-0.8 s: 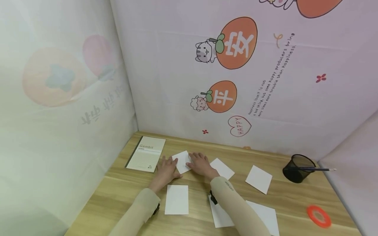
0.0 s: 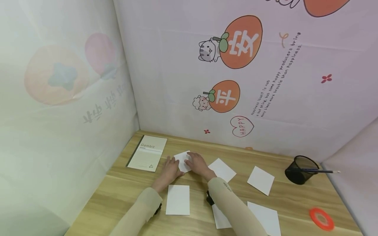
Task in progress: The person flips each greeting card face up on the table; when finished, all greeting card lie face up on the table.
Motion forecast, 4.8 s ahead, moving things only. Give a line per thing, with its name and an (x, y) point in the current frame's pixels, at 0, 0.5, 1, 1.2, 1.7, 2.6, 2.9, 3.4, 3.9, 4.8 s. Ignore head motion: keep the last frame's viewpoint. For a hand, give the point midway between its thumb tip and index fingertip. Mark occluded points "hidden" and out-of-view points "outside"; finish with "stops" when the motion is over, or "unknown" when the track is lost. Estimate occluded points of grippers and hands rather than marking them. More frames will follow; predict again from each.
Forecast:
left hand: (185, 168) (184, 168) (184, 169) (183, 168) (184, 167) (184, 170) (184, 169) (184, 168) (182, 165) (179, 157)
right hand: (190, 156) (190, 153) (190, 152) (190, 153) (192, 154) (195, 154) (196, 155) (198, 153) (198, 152) (199, 150)

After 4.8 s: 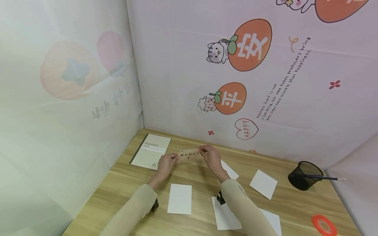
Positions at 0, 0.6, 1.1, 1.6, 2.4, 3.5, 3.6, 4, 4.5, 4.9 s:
left hand: (182, 157) (181, 159) (181, 160) (182, 160) (180, 162) (199, 168) (202, 170) (207, 169) (215, 170) (220, 173)
right hand: (202, 150) (203, 151) (204, 153) (205, 154) (204, 154) (212, 157) (217, 158) (236, 164) (244, 172) (244, 175)

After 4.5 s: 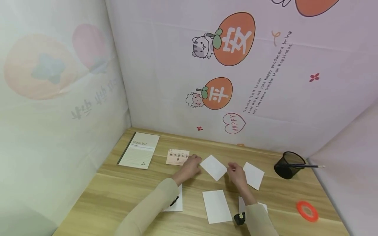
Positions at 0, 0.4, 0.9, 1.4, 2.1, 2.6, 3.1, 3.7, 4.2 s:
left hand: (205, 165) (210, 168) (212, 169) (212, 170) (214, 170) (212, 172) (211, 169) (213, 162) (213, 162)

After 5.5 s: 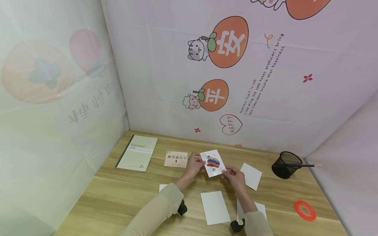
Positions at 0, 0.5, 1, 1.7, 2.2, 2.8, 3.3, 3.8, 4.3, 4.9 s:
left hand: (207, 158) (207, 164) (207, 164) (206, 171) (208, 172) (207, 171) (214, 168) (226, 174) (237, 178) (245, 179)
right hand: (228, 169) (233, 167) (234, 162) (229, 158) (227, 158) (227, 159) (231, 161) (247, 165) (260, 170) (264, 173)

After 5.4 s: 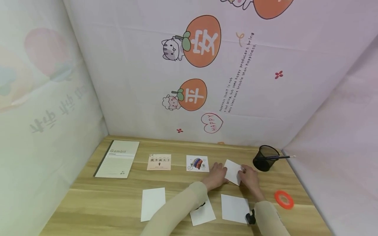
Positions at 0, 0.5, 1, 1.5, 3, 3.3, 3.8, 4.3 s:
dark floral greeting card: (233, 172) (233, 173) (234, 173) (234, 173) (234, 166) (233, 165) (233, 166) (235, 164)
left hand: (231, 177) (232, 178) (232, 179) (231, 180) (226, 168) (226, 166) (227, 165) (230, 166)
right hand: (245, 169) (245, 169) (248, 169) (249, 170) (250, 165) (251, 164) (251, 163) (249, 166)

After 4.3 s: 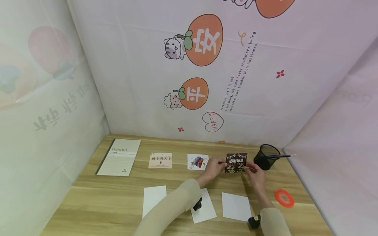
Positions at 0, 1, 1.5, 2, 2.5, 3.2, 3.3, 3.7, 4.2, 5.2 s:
left hand: (230, 164) (229, 168) (230, 169) (229, 169) (230, 174) (234, 188) (235, 191) (238, 202) (235, 207) (235, 211)
right hand: (250, 165) (251, 168) (249, 168) (249, 169) (248, 172) (246, 181) (246, 182) (248, 188) (250, 193) (250, 198)

